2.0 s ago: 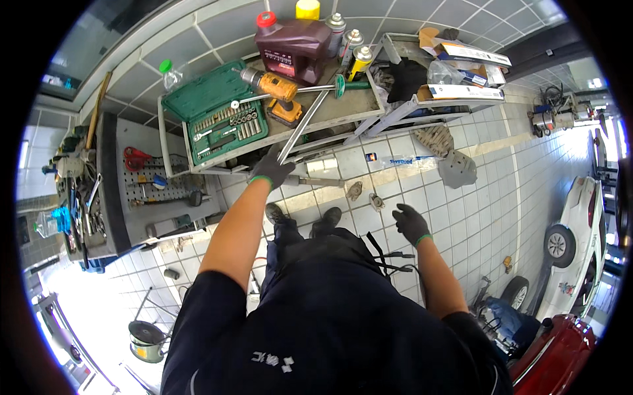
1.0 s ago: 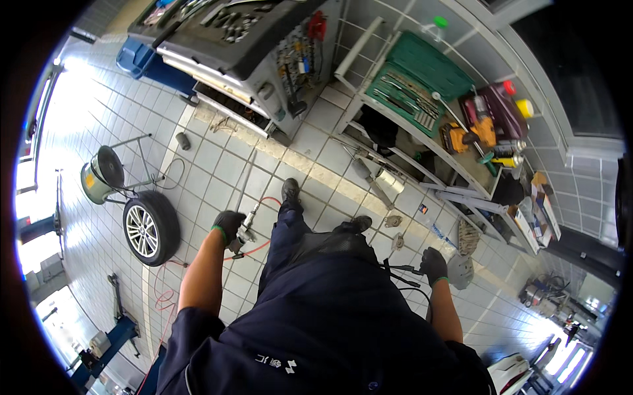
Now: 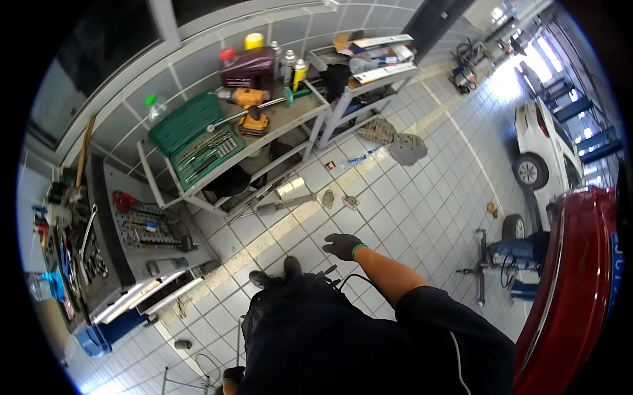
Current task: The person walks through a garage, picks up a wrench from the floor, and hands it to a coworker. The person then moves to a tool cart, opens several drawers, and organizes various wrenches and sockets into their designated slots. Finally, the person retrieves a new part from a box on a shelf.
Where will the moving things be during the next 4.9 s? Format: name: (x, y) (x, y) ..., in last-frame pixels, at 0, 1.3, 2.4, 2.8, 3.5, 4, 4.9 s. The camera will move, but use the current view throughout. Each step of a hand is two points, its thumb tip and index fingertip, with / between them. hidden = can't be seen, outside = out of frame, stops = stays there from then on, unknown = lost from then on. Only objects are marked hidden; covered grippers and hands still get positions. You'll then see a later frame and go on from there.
long steel pry bars: hidden (138, 334) (105, 350) (88, 320) (89, 340) (81, 348) (84, 352)
grey drawer with long tools: hidden hidden (157, 285) (157, 285) (157, 285) (157, 285) (165, 301)
left hand: (242, 365)/(243, 362) (114, 352)/(112, 347) (100, 349)/(97, 341) (77, 317)/(74, 309) (77, 322)/(72, 313) stops
right hand: (325, 249)/(330, 239) (274, 335)/(283, 323) (142, 361)/(138, 349) (192, 332)/(196, 330) (190, 306)/(190, 304) (189, 278)/(188, 276) (196, 301)/(201, 295)

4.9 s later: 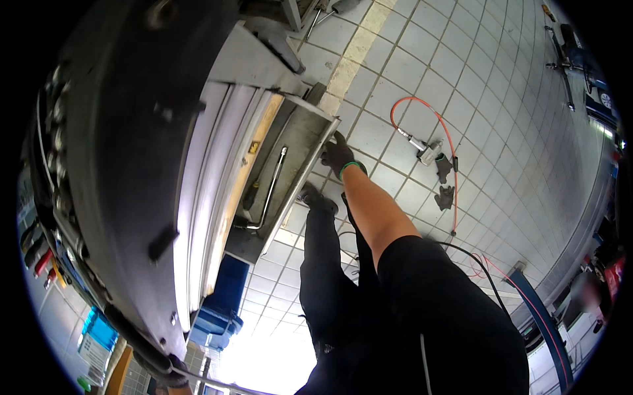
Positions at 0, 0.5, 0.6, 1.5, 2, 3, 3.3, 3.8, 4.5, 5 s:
long steel pry bars: (213, 382) (276, 259) (283, 222) (301, 191) (378, 335) hidden hidden hidden hidden hidden
grey drawer with long tools: (284, 173) (255, 162) stops
left hand: (169, 352)/(147, 340) (263, 286)/(252, 283) (275, 261)/(264, 257) (289, 247)/(285, 233) (331, 221)/(343, 150) (208, 239)/(144, 152) (180, 227)/(130, 110) (201, 273)/(128, 111) (192, 241)/(151, 234) (308, 196)/(287, 190)
right hand: (324, 146)/(325, 135) (397, 167)/(397, 161) (416, 168)/(412, 163) (454, 283)/(455, 277) (489, 235)/(488, 226) (504, 223)/(501, 215) (483, 198)/(478, 189) (480, 198)/(474, 191) (420, 165)/(418, 161) (306, 111)/(307, 115)

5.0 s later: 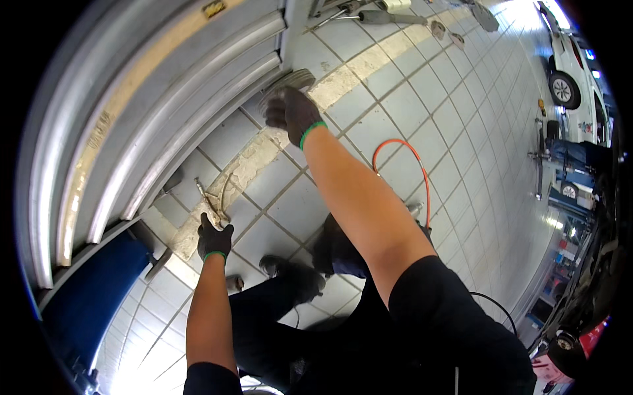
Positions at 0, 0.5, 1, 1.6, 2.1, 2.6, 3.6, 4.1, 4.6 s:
grey drawer with orange straps: (196, 128) (191, 135) (211, 160) (224, 161) (191, 167) (184, 142) hidden hidden hidden
locking clamp pliers: (215, 202) (218, 210) (247, 272) (183, 159) (179, 142) hidden hidden hidden hidden
grey metal cylinder: (234, 283) (234, 283) (234, 283) (234, 283) (234, 283) (218, 280) hidden (564, 249) (536, 221)
left hand: (232, 228)/(204, 210) (244, 231)/(223, 212) (244, 291)/(223, 241) (174, 184)/(167, 151) (199, 287)/(181, 289) (210, 276)/(211, 277) unknown
right hand: (283, 88)/(281, 94) (255, 75)/(257, 67) (289, 114)/(286, 107) (282, 131)/(281, 126) (266, 102)/(265, 96) (258, 88)/(256, 83) unknown

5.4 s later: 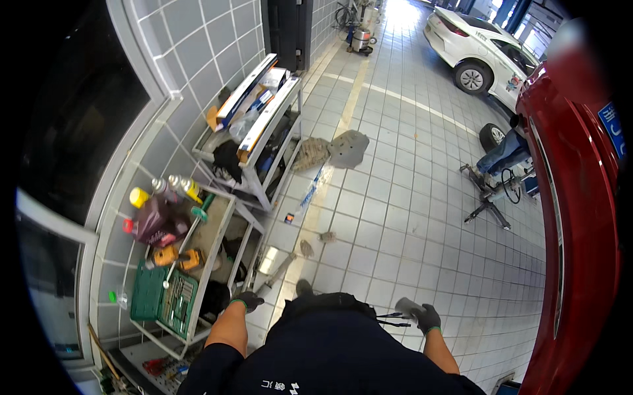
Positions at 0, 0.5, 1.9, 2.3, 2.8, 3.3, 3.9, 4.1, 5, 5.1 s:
grey metal cylinder: (408, 308) (408, 273) (429, 158) (414, 133) (419, 106) (406, 100) (404, 106) (385, 95) (258, 86) (253, 83)
long blue and white box: (246, 90) (246, 90) (243, 91) (298, 113) (317, 209) (316, 196) stops
left hand: (265, 299)/(258, 296) (273, 249)/(269, 247) (243, 100)/(228, 95) (297, 118)/(278, 118) (348, 192)/(327, 204) (360, 189)/(350, 203) (339, 177)/(330, 190) (319, 167)/(310, 179) (244, 127)/(217, 130) (239, 129)/(211, 131)
right hand: (414, 308)/(424, 306) (417, 273)/(423, 274) (433, 155)/(442, 158) (416, 130)/(422, 130) (420, 102)/(422, 102) (408, 97)/(407, 96) (406, 100)/(407, 100) (385, 92)/(384, 88) (265, 87)/(254, 84) (263, 86)/(251, 81)

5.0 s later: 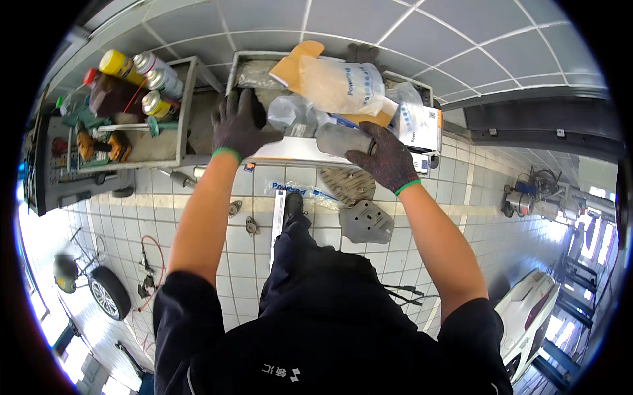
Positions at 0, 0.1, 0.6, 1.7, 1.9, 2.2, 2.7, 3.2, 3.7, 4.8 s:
grey metal cylinder: (343, 140) (347, 129) (324, 128) (299, 124) stops
crumpled clear plastic bag: (292, 115) (292, 115) (280, 111) (221, 77) (388, 52) (372, 138) (404, 170) (438, 191) (443, 186) (463, 221)
frosted plastic bag with blue print: (341, 86) (341, 86) (341, 86) (443, 97) (450, 112) (452, 157) (435, 162) (473, 188) (481, 186) (483, 195)
small clear plastic bag: (405, 107) (405, 107) (405, 107) (405, 107) (405, 107) (405, 107) (405, 107) (398, 104) (399, 126) (450, 193)
left hand: (269, 134)/(243, 90) (280, 116)/(262, 70) (258, 88)/(258, 81) (232, 68)/(229, 34) (428, 131)/(424, 100) (438, 197)/(445, 172) (421, 163)/(430, 158) (374, 127)/(394, 109) (378, 127)/(380, 123) (455, 207)/(470, 185)
right hand: (344, 156)/(357, 122) (347, 149)/(360, 116) (328, 142)/(340, 116) (430, 99)/(429, 83) (423, 157)/(437, 121) (430, 177)/(430, 163) (433, 186)/(437, 168) (464, 193)/(458, 183) (461, 186)/(459, 180) (461, 202)/(456, 193)

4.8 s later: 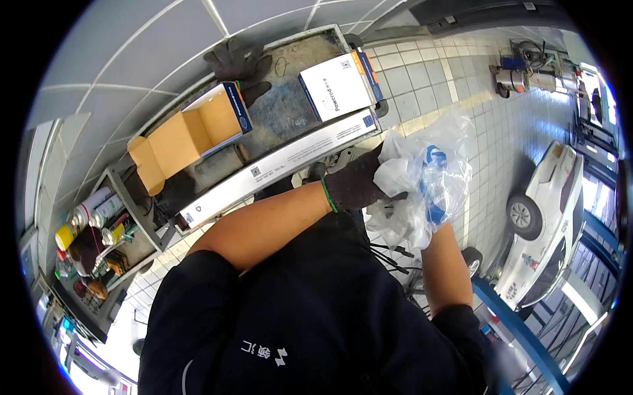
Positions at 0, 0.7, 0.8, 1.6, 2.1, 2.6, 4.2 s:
long white box: (279, 163) (279, 163) (279, 163) (279, 163) (279, 163) (279, 163) (243, 176)
crumpled clear plastic bag: (433, 183) (414, 210) (411, 215) (336, 196) (251, 188) (225, 194) (329, 126)
frosted plastic bag with blue print: (450, 143) (435, 187) (436, 186) (366, 179) (269, 168) (240, 175) (359, 109)
left hand: (403, 196)/(418, 157) (411, 204)/(419, 173) (416, 221)/(423, 186) (342, 247)/(313, 195) (241, 226)/(221, 198) (224, 220)/(197, 196) (199, 222)/(193, 217)
right hand: (419, 170)/(413, 155) (436, 181)/(398, 178) (394, 196)/(380, 177) (340, 163)/(321, 151) (256, 175)/(248, 155) (245, 167)/(229, 165) (328, 134)/(333, 109)

